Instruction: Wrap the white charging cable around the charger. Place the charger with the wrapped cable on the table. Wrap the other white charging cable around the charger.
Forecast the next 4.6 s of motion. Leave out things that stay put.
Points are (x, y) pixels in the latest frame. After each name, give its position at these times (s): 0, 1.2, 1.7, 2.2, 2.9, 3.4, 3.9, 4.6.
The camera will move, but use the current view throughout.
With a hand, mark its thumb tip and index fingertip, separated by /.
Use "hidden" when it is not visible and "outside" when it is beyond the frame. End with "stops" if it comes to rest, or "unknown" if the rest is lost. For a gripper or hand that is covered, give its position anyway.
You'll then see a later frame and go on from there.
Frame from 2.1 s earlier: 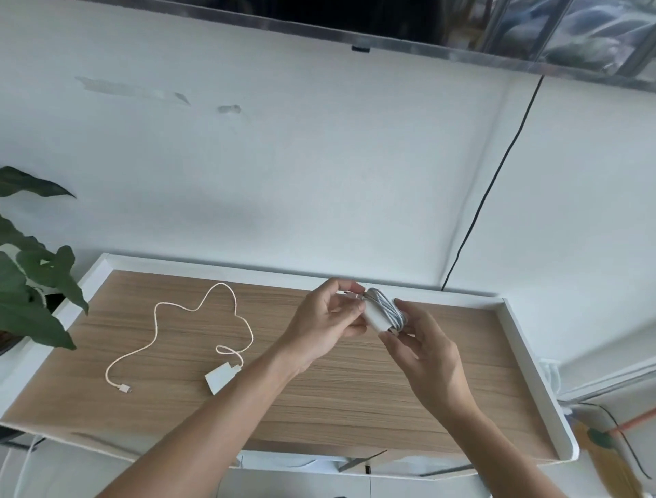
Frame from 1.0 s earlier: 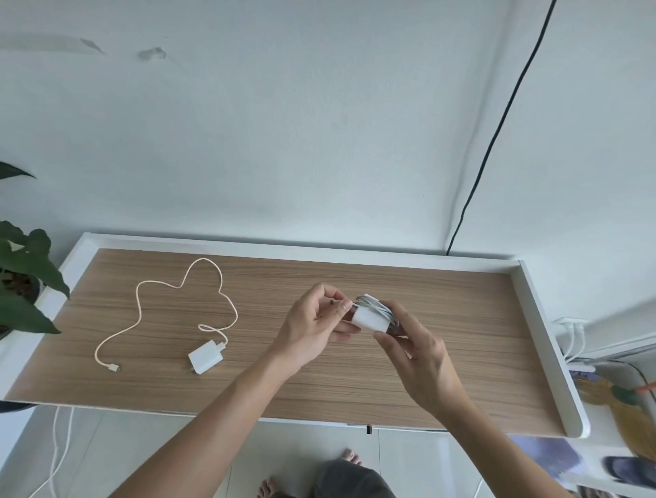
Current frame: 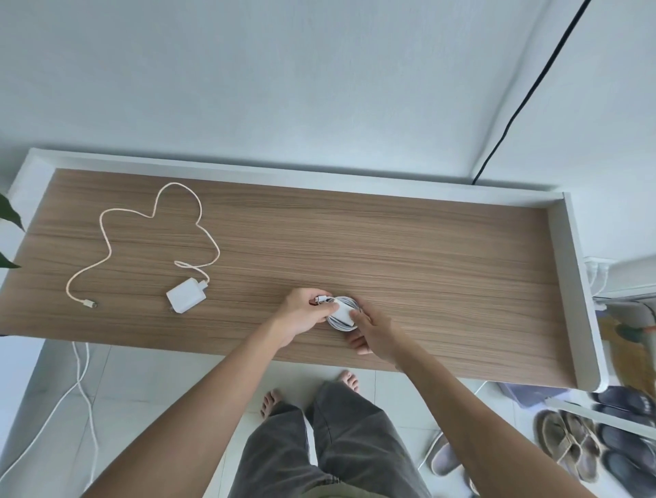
white charger with cream-white cable: (187, 295) (190, 294) (199, 293) (173, 290) (55, 192) outside outside outside
left hand: (336, 307)/(335, 299) (199, 299)/(182, 289) (193, 314)/(181, 286) (143, 322)/(156, 292) outside/(21, 195) outside outside outside
right hand: (351, 311)/(347, 299) (276, 295)/(278, 295) (213, 298)/(205, 285) (198, 272)/(209, 264) (6, 134)/(70, 138) (68, 209)/(83, 250) outside outside

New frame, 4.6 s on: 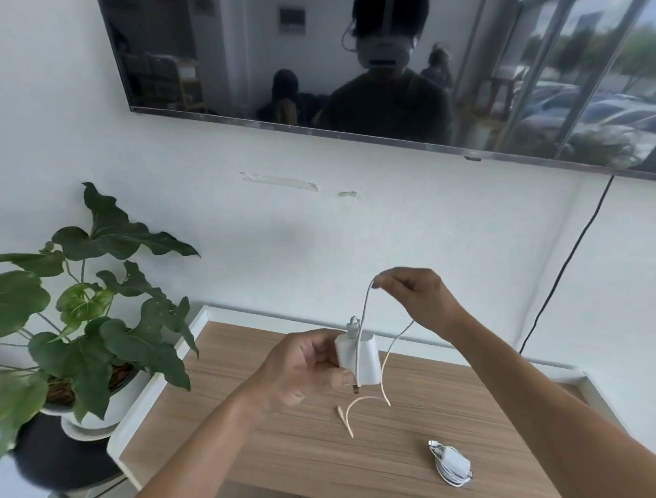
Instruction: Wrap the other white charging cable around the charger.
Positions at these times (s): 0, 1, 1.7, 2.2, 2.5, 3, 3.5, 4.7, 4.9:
white charger with cream-white cable: (359, 357) (334, 333) (340, 295) (309, 297) (336, 341) (365, 364) (329, 291) (387, 363) (387, 344)
left hand: (350, 381)/(356, 350) (330, 346)/(338, 329) (340, 316)/(348, 302) (307, 313)/(308, 296) (329, 358)/(334, 339) (358, 377)/(365, 357) (331, 308)/(331, 294) (382, 379)/(387, 355) (385, 364)/(390, 342)
right hand: (380, 278)/(376, 289) (366, 342)/(372, 355) (373, 333)/(358, 357) (357, 402)/(344, 393) (377, 339)/(389, 358) (392, 313)/(385, 324) (366, 386)/(354, 408) (408, 325)/(408, 338) (400, 339)/(399, 355)

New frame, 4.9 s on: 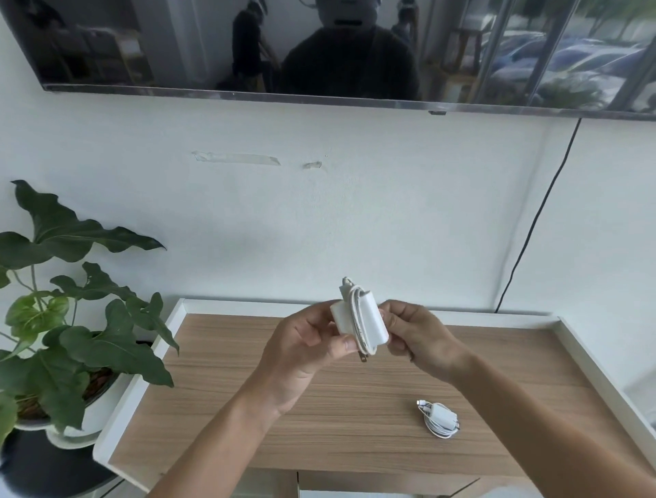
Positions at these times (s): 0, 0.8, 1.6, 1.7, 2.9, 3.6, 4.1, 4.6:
white charger with cream-white cable: (360, 319) (353, 306) (355, 306) (355, 303) (344, 290) (350, 297) (356, 307) (364, 315)
left hand: (357, 342)/(362, 317) (360, 326)/(348, 303) (364, 328)/(347, 309) (364, 326)/(347, 307) (354, 308)/(350, 287) (355, 314)/(354, 302) (353, 313)/(360, 305) (350, 305)/(373, 310)
right hand: (373, 312)/(375, 328) (386, 347)/(388, 349) (387, 309)/(376, 326) (382, 308)/(374, 327) (373, 310)/(360, 294) (377, 319)/(381, 279) (376, 317)/(382, 289) (380, 345)/(374, 291)

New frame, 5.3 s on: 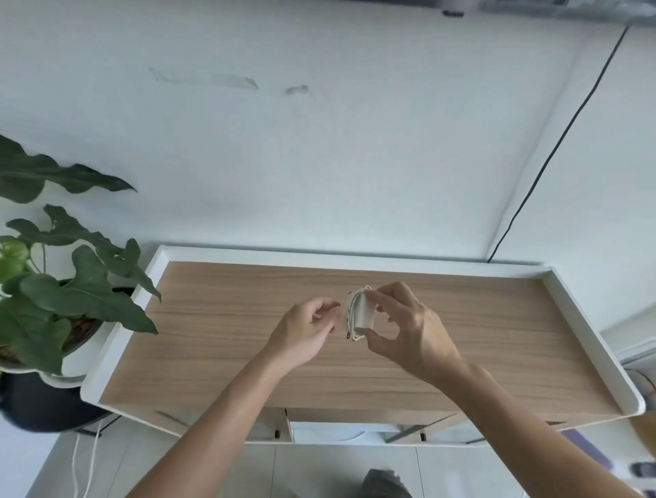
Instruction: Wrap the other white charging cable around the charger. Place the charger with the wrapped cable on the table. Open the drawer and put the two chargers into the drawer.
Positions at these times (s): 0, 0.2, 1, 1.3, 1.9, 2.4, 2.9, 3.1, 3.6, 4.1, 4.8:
white charger with cream-white cable: (361, 313) (375, 334) (378, 365) stops
white drawer with wooden front: (364, 417) (364, 417) hidden hidden hidden hidden hidden (362, 425) (364, 427) (368, 425) (369, 455)
left hand: (336, 308)/(341, 308) (320, 344)/(325, 343) (330, 399)/(328, 391) (344, 430)/(345, 444) (298, 437)/(325, 450) (294, 413)/(317, 429) (292, 404)/(319, 406) (287, 416)/(318, 415) (347, 458)/(347, 467) (353, 436)/(341, 425) (356, 491)/outside
right hand: (366, 334)/(366, 295) (375, 350)/(376, 319) (389, 385)/(386, 358) (436, 401)/(449, 372) (414, 382)/(447, 354) (414, 378)/(448, 354) (414, 378)/(448, 353) (414, 377)/(448, 352) (417, 379)/(448, 353) (431, 438)/(435, 423) outside

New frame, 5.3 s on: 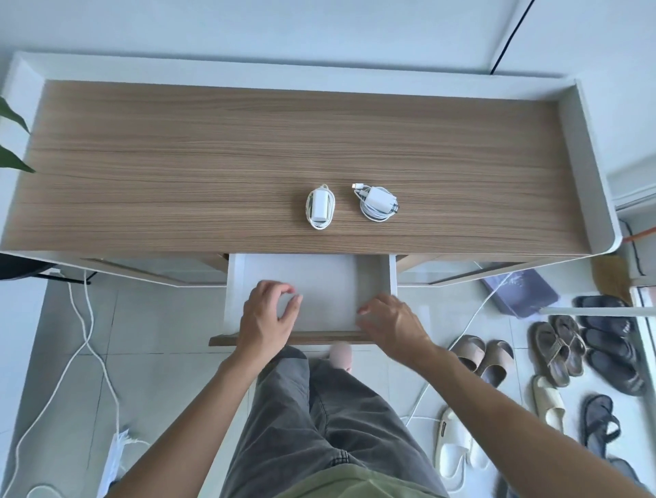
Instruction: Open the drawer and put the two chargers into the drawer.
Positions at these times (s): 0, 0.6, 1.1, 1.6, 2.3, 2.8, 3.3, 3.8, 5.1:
white charger with grey-white cable: (378, 202) (378, 202) (374, 205) (372, 209) (345, 296) (337, 303) (333, 311) stops
white charger with cream-white cable: (320, 206) (321, 206) (322, 206) (317, 212) (289, 297) (298, 303) (302, 304) (298, 309) (298, 309)
white drawer with wooden front: (311, 300) (311, 300) (311, 300) (311, 300) (311, 300) (311, 300) (311, 300) (310, 304) (319, 269)
left hand: (299, 295)/(292, 294) (326, 200)/(299, 188) (326, 209)/(318, 201) (321, 213)/(314, 217) (289, 298)/(288, 286) (297, 312)/(291, 297) (306, 310)/(291, 298) (291, 345)/(278, 348) (282, 286)/(272, 219)
right hand: (358, 317)/(361, 317) (370, 198)/(383, 177) (367, 210)/(373, 195) (362, 214)/(374, 196) (337, 298)/(346, 288) (329, 302)/(341, 299) (325, 311)/(347, 303) (342, 363)/(346, 341) (353, 282)/(364, 223)

